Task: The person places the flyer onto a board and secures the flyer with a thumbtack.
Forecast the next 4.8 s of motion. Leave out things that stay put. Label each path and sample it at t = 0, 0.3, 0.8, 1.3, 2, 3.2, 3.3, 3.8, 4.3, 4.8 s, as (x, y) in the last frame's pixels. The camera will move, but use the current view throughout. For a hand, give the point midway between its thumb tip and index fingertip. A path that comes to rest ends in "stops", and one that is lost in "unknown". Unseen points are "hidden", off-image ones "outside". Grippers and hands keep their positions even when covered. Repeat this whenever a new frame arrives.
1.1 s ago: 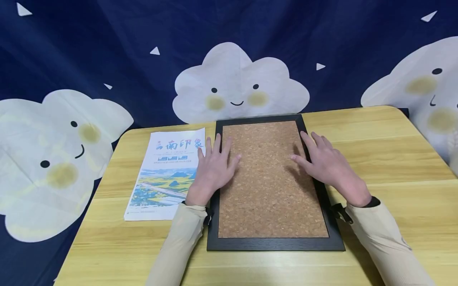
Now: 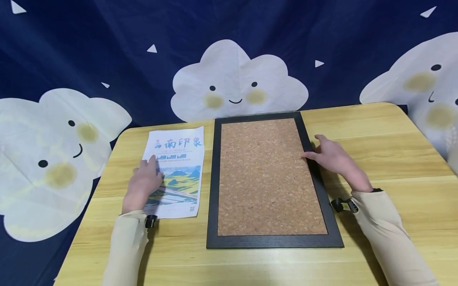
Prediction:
colorful landscape flyer: (167, 171) (168, 170) (167, 169) (170, 170) (171, 166) (181, 128) (181, 125) (215, 129) (239, 151) (252, 153)
left hand: (155, 164) (147, 172) (144, 174) (134, 180) (131, 164) (131, 131) (129, 130) (163, 130) (199, 134) (217, 140)
right hand: (310, 144) (310, 150) (310, 154) stops

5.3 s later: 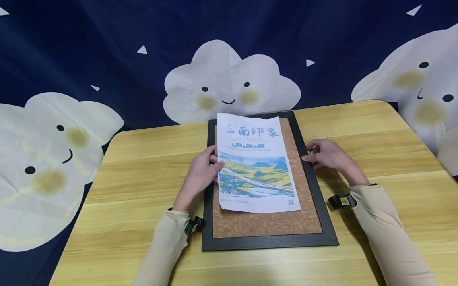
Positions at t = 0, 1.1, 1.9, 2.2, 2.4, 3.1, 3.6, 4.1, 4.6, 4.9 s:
left hand: (219, 152) (224, 169) (224, 170) (226, 172) (227, 172) (220, 168) (226, 173) unknown

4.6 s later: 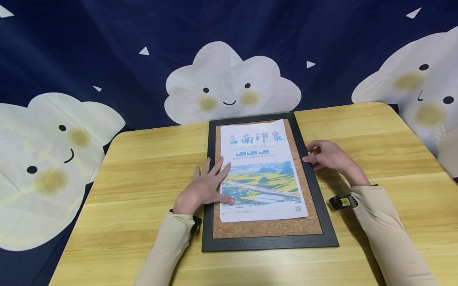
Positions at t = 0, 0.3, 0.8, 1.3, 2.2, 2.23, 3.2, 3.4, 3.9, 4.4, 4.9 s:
small dark thumbtack: hidden hidden (342, 170) (336, 170) (324, 142) (322, 140) (268, 128) (262, 128) (255, 130) stops
left hand: (231, 182) (229, 175) (218, 173) (217, 175) stops
right hand: (304, 155) (304, 155) (311, 152) (339, 167) (317, 146) (316, 145) (268, 126) (262, 126) (255, 128) (254, 132) (254, 132)

